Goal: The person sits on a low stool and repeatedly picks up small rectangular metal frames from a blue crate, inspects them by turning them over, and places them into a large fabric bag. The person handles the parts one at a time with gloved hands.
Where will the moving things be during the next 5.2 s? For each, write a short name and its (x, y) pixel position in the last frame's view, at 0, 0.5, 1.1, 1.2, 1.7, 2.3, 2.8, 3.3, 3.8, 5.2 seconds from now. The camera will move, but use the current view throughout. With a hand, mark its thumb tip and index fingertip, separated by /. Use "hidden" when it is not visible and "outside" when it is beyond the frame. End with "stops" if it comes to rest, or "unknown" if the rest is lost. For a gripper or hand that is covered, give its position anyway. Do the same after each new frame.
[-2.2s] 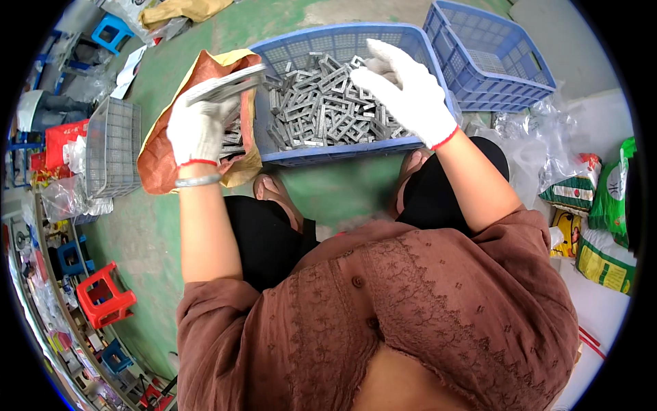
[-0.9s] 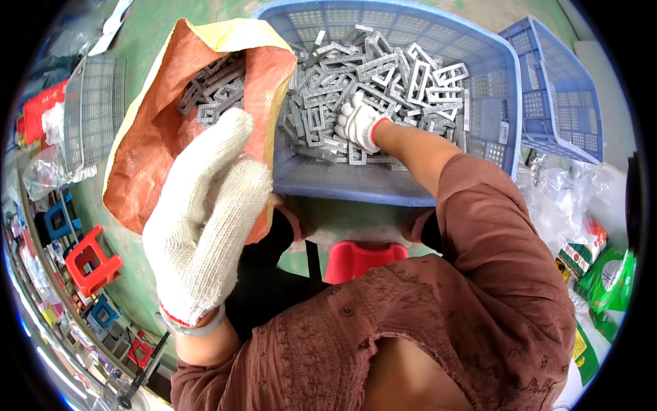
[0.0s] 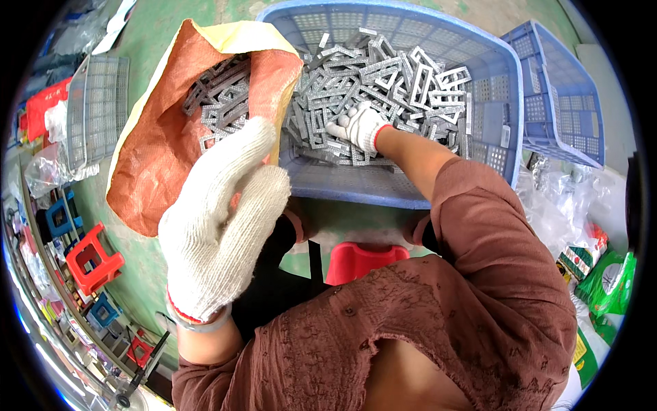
grey rectangular metal frame: hidden hidden (392, 114) (429, 159) (452, 212) (433, 194) (431, 206) (429, 225) (443, 243) (391, 186)
grey rectangular metal frame: hidden hidden (430, 167) (447, 214) (476, 216) (456, 233) (454, 249) (450, 259) (454, 257) (499, 249)
grey rectangular metal frame: hidden hidden (456, 197) (462, 240) (477, 242) (460, 259) (463, 272) (462, 273) (465, 270) (489, 280)
left hand: (271, 187)/(254, 141) (264, 188)/(252, 145) (377, 213)/(359, 167) (403, 237)/(394, 190) (394, 248)/(398, 213) (371, 227)/(366, 159) (357, 227)/(359, 164) (362, 241)/(376, 174) (412, 302)/(433, 173) (345, 181)/(364, 163)
right hand: (351, 133)/(331, 125) (347, 115)/(336, 97) (468, 123)/(430, 51) (495, 187)/(474, 95) (564, 177)/(542, 165) (515, 193)/(496, 174) (516, 220)/(493, 190) (498, 219)/(482, 198) (490, 216)/(480, 214) (536, 229)/(518, 221)

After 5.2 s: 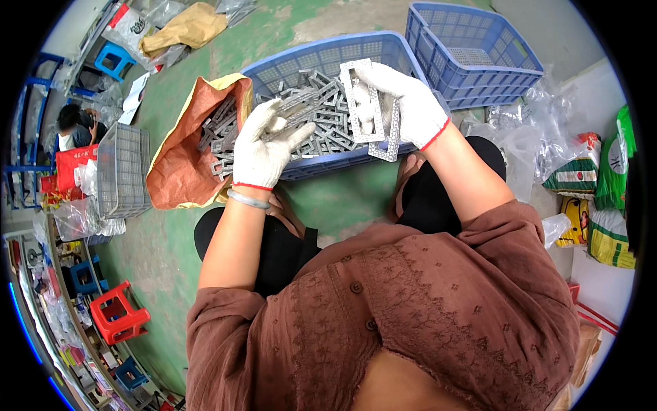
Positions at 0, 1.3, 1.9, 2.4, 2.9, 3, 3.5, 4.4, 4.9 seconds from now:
grey rectangular metal frame: (294, 108) (292, 155) (277, 159) (277, 160) (280, 139) (279, 141) (286, 148) (300, 149) (300, 148)
grey rectangular metal frame: (362, 101) (316, 101) (307, 112) (309, 115) (313, 96) (314, 93) (308, 99) (319, 101) (321, 112)
grey rectangular metal frame: (387, 132) (358, 131) (369, 137) (371, 143) (368, 136) (368, 134) (365, 140) (377, 139) (367, 133)
left hand: (266, 106)/(276, 102) (299, 120)/(302, 125) (279, 118)/(285, 127) (274, 116)/(283, 124) (259, 107)/(275, 98) (261, 104)/(275, 94) (286, 118)/(305, 112) (302, 128)/(310, 112) (299, 129)/(301, 103)
right hand: (365, 72)/(353, 78) (333, 78)/(321, 83) (339, 90)/(330, 94) (338, 100)/(325, 107) (345, 84)/(332, 90) (347, 82)/(333, 87) (341, 92)/(323, 91) (350, 102)/(337, 95) (352, 111)/(335, 89)

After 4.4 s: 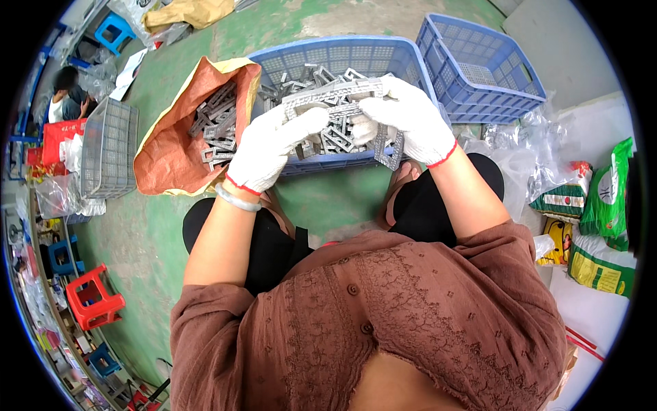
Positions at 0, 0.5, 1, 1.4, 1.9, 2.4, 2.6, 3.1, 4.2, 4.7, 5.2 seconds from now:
grey rectangular metal frame: (306, 147) (306, 146) (307, 145) (307, 144) (307, 149) (316, 149) (325, 152) (328, 174) hidden hidden hidden
grey rectangular metal frame: (334, 99) (336, 111) (333, 111) (323, 96) (537, 130) hidden hidden hidden hidden hidden hidden
grey rectangular metal frame: (389, 146) (381, 139) (381, 141) (395, 147) (487, 182) (529, 204) (536, 160) (369, 108) (341, 104) (344, 102) (338, 109)
left hand: (312, 125)/(320, 108) (310, 126)/(314, 99) (308, 126)/(315, 102) (310, 121)/(311, 115) (304, 119)/(315, 121) (315, 121)/(327, 120) (322, 120)/(337, 123) (338, 144)/(348, 134) (294, 123)/(298, 93) (299, 121)/(298, 90) (307, 112)/(292, 83)
right hand: (367, 105)/(353, 95) (368, 115)/(354, 89) (366, 113)/(351, 91) (359, 98)/(357, 96) (549, 141)/(549, 146) (538, 163)/(534, 162) (558, 127)/(546, 121) (443, 46)/(399, 69) (434, 62)/(357, 67) (412, 63)/(356, 70) (378, 134)/(360, 53)

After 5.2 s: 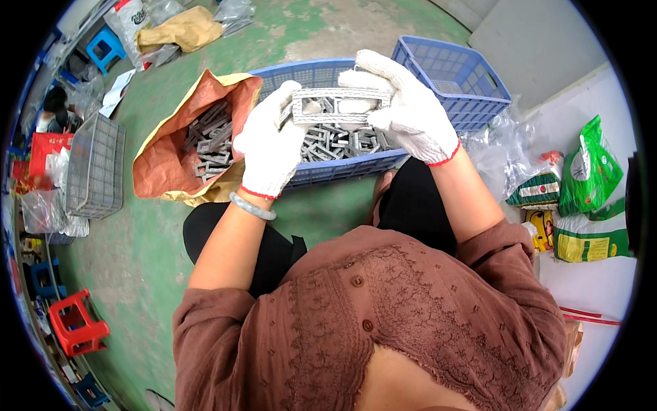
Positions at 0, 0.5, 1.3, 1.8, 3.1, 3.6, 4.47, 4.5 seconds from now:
grey rectangular metal frame: hidden (310, 148) (384, 88) hidden hidden hidden hidden hidden
grey rectangular metal frame: (341, 106) (240, 84) hidden hidden hidden hidden hidden hidden
left hand: (314, 110)/(299, 87) (302, 119)/(308, 111) (331, 81)/(344, 80) (298, 129)/(303, 130) (307, 146)/(307, 147) (313, 142)/(311, 144) (302, 138)/(296, 136) (303, 139)/(296, 136)
right hand: (378, 118)/(358, 62) (251, 81)/(243, 43) (412, 102)/(398, 99) (425, 130)/(426, 129) (424, 139)/(428, 141) (421, 140)/(426, 145) (366, 130)/(359, 129) (365, 134)/(358, 134)

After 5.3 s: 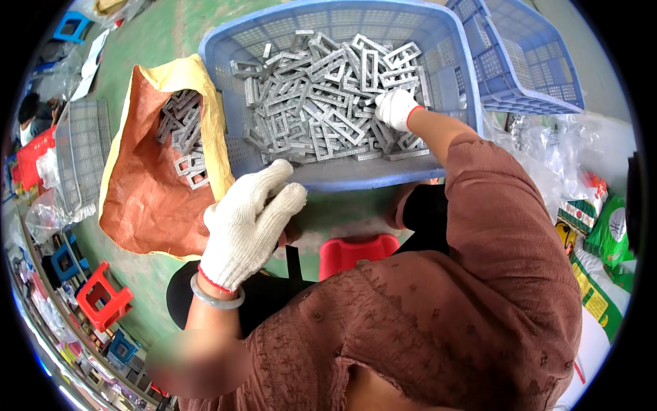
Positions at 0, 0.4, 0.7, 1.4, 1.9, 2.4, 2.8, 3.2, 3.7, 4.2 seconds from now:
grey rectangular metal frame: hidden hidden hidden (352, 57) (329, 134) (350, 178) (352, 180) (358, 179) (326, 196) (270, 222)
grey rectangular metal frame: hidden hidden hidden hidden (410, 42) (430, 98) (431, 94) (441, 90) (387, 109) (402, 143)
left hand: (297, 196)/(284, 173) (302, 200)/(289, 176) (300, 199)/(287, 176) (311, 208)/(299, 185) (321, 197)/(313, 142) (309, 216)/(308, 162) (305, 219)/(306, 161) (318, 232)/(323, 160) (308, 241)/(234, 140) (227, 237)/(162, 155)
right hand: (383, 111)/(385, 110) (388, 108)/(388, 106) (379, 111)/(378, 107) (379, 71)/(373, 67) (376, 114)/(360, 92) (381, 183)/(365, 113) (383, 189)/(370, 105) (383, 184)/(376, 94) (381, 216)/(342, 127) (361, 236)/(318, 152)

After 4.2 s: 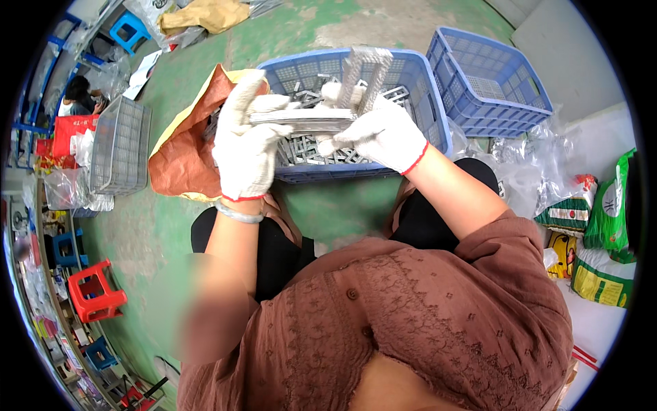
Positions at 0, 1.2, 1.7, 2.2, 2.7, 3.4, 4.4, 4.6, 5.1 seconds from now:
grey rectangular metal frame: (301, 121) (319, 105) (319, 110) (271, 114) hidden hidden hidden hidden hidden
grey rectangular metal frame: (362, 81) (319, 100) (317, 103) (269, 107) hidden hidden hidden hidden hidden
grey rectangular metal frame: hidden hidden hidden hidden hidden (308, 126) (301, 102) stops
left hand: (276, 123)/(259, 77) (297, 119)/(298, 98) (301, 116)/(297, 92) (242, 107)/(251, 102) (218, 111)/(231, 105) (302, 122)/(290, 116) (285, 115)/(284, 104) stops
right hand: (349, 131)/(328, 93) (375, 72)/(330, 89) (362, 74)/(332, 101) (354, 91)/(352, 114) (368, 153)/(357, 146) (327, 135)/(317, 119) (333, 97)/(315, 92) stops

